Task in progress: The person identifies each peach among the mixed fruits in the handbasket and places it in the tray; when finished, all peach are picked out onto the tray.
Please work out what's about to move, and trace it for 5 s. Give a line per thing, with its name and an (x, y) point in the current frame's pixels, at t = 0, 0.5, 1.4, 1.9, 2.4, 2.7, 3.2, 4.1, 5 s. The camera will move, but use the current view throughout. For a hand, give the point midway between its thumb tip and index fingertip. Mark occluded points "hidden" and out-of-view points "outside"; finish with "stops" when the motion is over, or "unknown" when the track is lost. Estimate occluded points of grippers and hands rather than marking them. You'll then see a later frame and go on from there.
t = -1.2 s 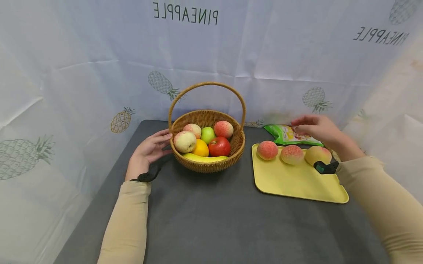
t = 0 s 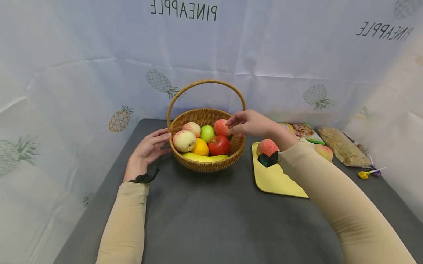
pink and cream peach: (184, 141) (184, 141) (184, 141) (184, 141) (184, 143) (184, 142) (185, 144) (200, 135) (238, 134)
right hand: (228, 129) (212, 129) (189, 133) (184, 133) (180, 136) (181, 138) (181, 141) (197, 133) (239, 132)

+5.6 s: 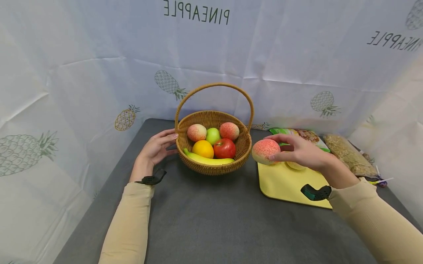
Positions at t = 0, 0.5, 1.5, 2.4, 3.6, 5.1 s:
pink and cream peach: (266, 151) (276, 168) (275, 179) (271, 180) stops
right hand: (269, 150) (279, 166) (278, 178) (278, 171) (243, 130) (228, 128)

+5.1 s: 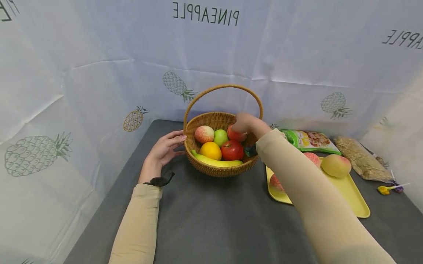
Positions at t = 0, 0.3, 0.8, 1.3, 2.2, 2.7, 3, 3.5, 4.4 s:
reddish-pink peach: (237, 133) (236, 132) (236, 131) (229, 127) (224, 125) (231, 127) (239, 130) (264, 140) (305, 166)
right hand: (235, 129) (235, 134) (232, 132) (225, 124) (223, 124) (230, 125) (239, 130) (264, 140) (307, 166)

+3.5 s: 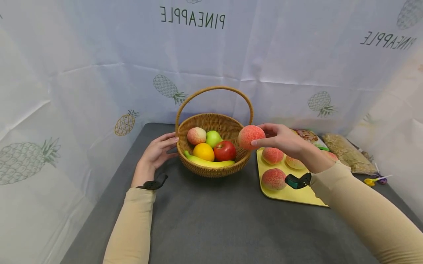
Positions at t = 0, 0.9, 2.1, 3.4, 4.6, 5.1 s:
reddish-pink peach: (252, 138) (291, 161) (307, 185) stops
right hand: (253, 138) (295, 162) (311, 185) (299, 162) (226, 126) (211, 124)

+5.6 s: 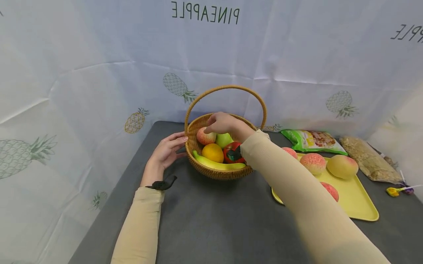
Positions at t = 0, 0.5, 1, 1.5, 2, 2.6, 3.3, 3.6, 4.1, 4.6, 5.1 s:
pink speckled peach: (206, 136) (206, 136) (206, 136) (207, 136) (210, 138) (223, 139) (252, 135) (268, 140) (300, 149) (335, 161) (357, 175)
right hand: (205, 128) (200, 133) (202, 133) (203, 131) (204, 135) (219, 138) (249, 134) (266, 138) (300, 148) (336, 161) (360, 173)

